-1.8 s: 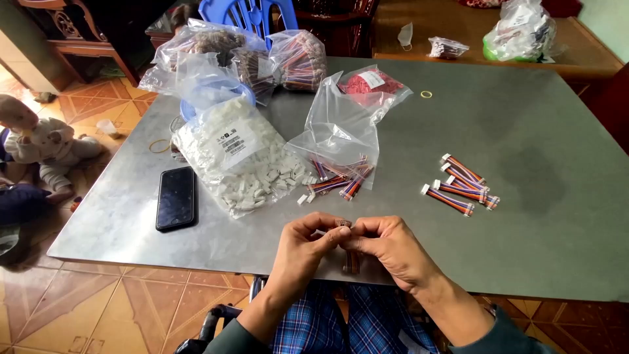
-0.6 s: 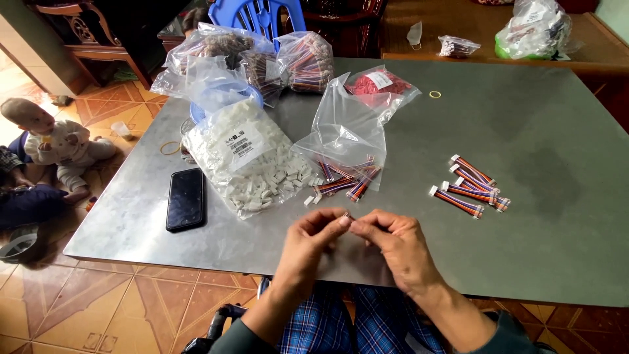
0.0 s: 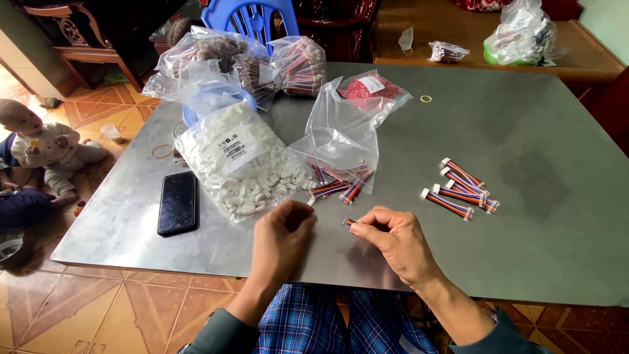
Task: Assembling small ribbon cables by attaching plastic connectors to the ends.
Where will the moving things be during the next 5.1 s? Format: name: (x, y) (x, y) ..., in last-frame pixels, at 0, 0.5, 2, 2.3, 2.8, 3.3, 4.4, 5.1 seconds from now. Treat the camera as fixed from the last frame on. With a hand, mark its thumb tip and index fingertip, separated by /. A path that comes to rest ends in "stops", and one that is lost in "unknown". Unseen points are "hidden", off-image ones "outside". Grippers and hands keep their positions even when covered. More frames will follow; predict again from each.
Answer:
small white plastic connector: (321, 212) (338, 220) (346, 228) (346, 230) (344, 229) stops
left hand: (314, 221)/(313, 213) (335, 219)/(340, 212) (344, 233)/(346, 219) (343, 232)/(346, 219) (343, 233)/(346, 220) (343, 233)/(346, 220) (341, 232)/(346, 220) (340, 219)/(346, 225)

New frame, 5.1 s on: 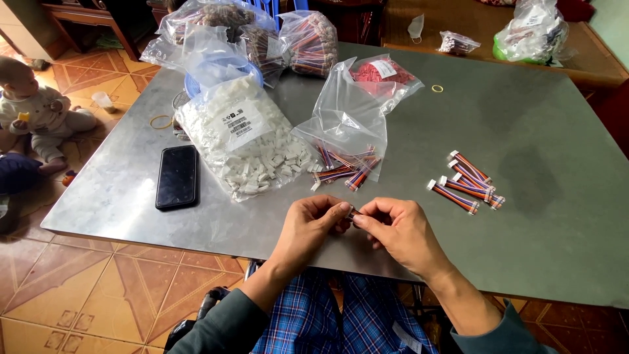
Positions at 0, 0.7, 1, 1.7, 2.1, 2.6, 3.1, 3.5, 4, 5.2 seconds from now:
multicolored ribbon cable: (366, 218) (359, 221) (356, 217) (361, 220) (426, 184) (433, 183) (427, 189) stops
multicolored ribbon cable: hidden hidden hidden hidden hidden (330, 185) (354, 201) (362, 216) (355, 242) (362, 208)
small white plastic connector: (350, 211) hidden hidden hidden (410, 173) (420, 168) stops
left hand: (349, 204)/(353, 211) (353, 202)/(355, 218) (343, 200)/(345, 219) (349, 204)/(350, 219) (318, 182)/(321, 171) (321, 203)/(321, 178) (351, 222)/(337, 196) (361, 234)/(348, 203) (351, 217)/(348, 224) (313, 198)/(318, 176)
right hand: (356, 218)/(354, 223) (353, 209)/(350, 221) (347, 221)/(349, 222) (351, 222)/(351, 226) (407, 185)/(418, 175) (413, 173)/(418, 173) (345, 222)/(343, 215) (359, 209)/(358, 205) (340, 227)/(349, 241) (354, 207)/(355, 217)

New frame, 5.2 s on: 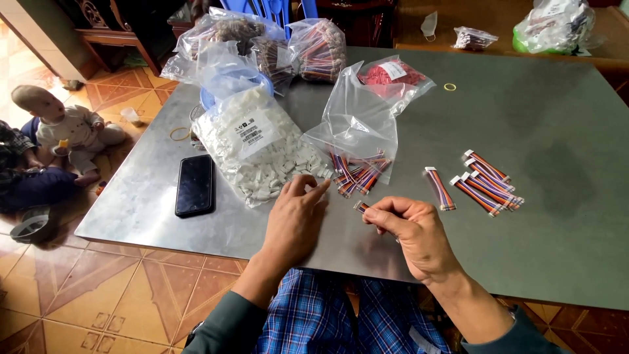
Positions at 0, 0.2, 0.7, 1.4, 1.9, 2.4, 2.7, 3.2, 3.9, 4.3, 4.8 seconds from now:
multicolored ribbon cable: (371, 212) (370, 213) (377, 213) (373, 217) (376, 220) (376, 225) (377, 227) (375, 222) (373, 226) (372, 226) (368, 225)
small white plastic connector: hidden hidden (344, 198) (352, 209) (355, 213) (361, 219) (363, 222) (359, 221) (359, 222) (358, 221) hidden
left hand: (324, 203)/(328, 182) (318, 199)/(324, 196) (349, 209)/(346, 203) (348, 207)/(356, 200) (351, 210)/(358, 203) (357, 217)/(362, 208) (357, 225)/(362, 211) (351, 224)/(358, 212) (352, 225)/(360, 213) (353, 225)/(359, 212) (354, 211)/(358, 219)
right hand: (363, 212)/(365, 222) (364, 215)/(365, 222) (369, 214)/(372, 225) (365, 217)/(367, 224) (367, 220)/(368, 227) (368, 224)/(371, 233) (367, 228)/(372, 234) (368, 230)/(368, 235) (367, 227)/(367, 232) (357, 232)/(364, 237) (355, 233)/(358, 229)

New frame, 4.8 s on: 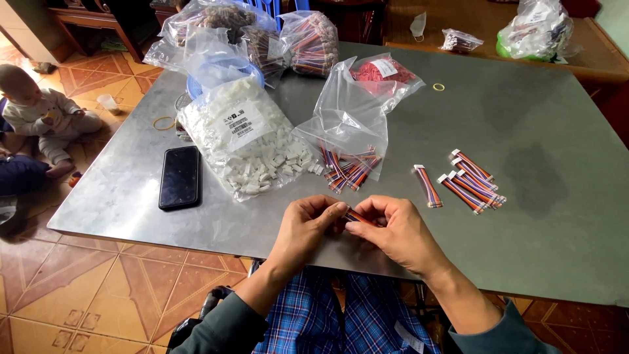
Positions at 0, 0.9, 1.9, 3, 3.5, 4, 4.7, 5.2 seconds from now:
multicolored ribbon cable: (361, 218) (356, 215) (440, 184) stops
multicolored ribbon cable: hidden hidden hidden (352, 200) (352, 203) (359, 215) (360, 227) (357, 238)
left hand: (345, 205)/(349, 213) (342, 200)/(343, 219) (347, 195)/(335, 186) (350, 220)/(332, 204) (350, 224)/(334, 203) (359, 234)/(345, 211) (349, 214)/(349, 210) (349, 216)/(348, 222)
right hand: (347, 226)/(350, 223) (343, 219)/(346, 226) (422, 186)/(433, 171) (343, 220)/(339, 215) (345, 221)/(343, 215) (355, 210)/(352, 204) (352, 211)/(357, 223) (341, 225)/(351, 239)

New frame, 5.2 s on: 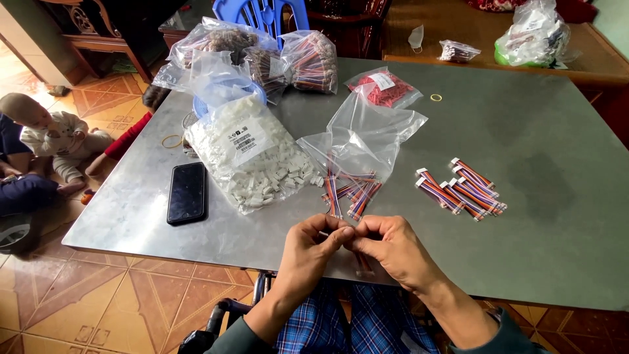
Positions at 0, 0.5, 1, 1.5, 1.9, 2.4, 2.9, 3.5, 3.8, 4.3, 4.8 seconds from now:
multicolored ribbon cable: (359, 251) (359, 234) (368, 222) (370, 221) (375, 225) (373, 222) (365, 223) (367, 224) (367, 227) stops
small white plastic connector: hidden hidden hidden hidden hidden hidden (343, 215) (347, 219) (350, 222) stops
handful of white plastic connectors: hidden hidden hidden (305, 205) (300, 210) (294, 209) (287, 208) stops
left hand: (351, 229)/(350, 235) (348, 220)/(346, 224) (300, 176)/(289, 163) (302, 202)/(307, 199) (308, 229)/(305, 218) (317, 212)/(318, 208) (337, 214)/(346, 206) (343, 216)/(348, 208) (347, 218)/(352, 210) (349, 229)/(352, 214) (347, 228)/(350, 214)
right hand: (344, 238)/(353, 252) (350, 229)/(346, 232) (361, 218)/(361, 221) (361, 218)/(362, 220) (363, 218)/(363, 221) (360, 219)/(362, 223) (356, 224)/(353, 228) (359, 224)/(359, 232) (362, 227)/(364, 236) (364, 232)/(370, 243) (366, 230)/(371, 242)

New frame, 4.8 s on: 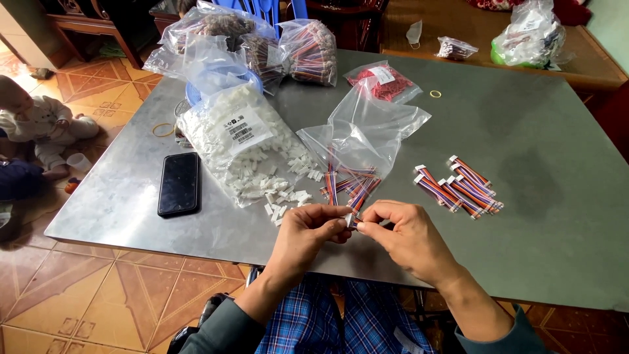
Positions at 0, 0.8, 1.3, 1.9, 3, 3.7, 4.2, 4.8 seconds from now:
multicolored ribbon cable: (367, 225) (366, 223) (365, 222) (363, 222) (357, 222) (352, 227) stops
left hand: (345, 224)/(348, 209) (344, 224)/(348, 211) (345, 223)/(350, 209) (342, 223)/(347, 209) (343, 211)/(346, 217) (341, 211)/(341, 230) stops
right hand: (366, 226)/(370, 238) (362, 229)/(361, 232) (358, 229)/(364, 236) (355, 230)/(355, 231) (351, 223)/(350, 223) (350, 219)/(348, 232) (345, 225)/(347, 234) (344, 225)/(347, 238)

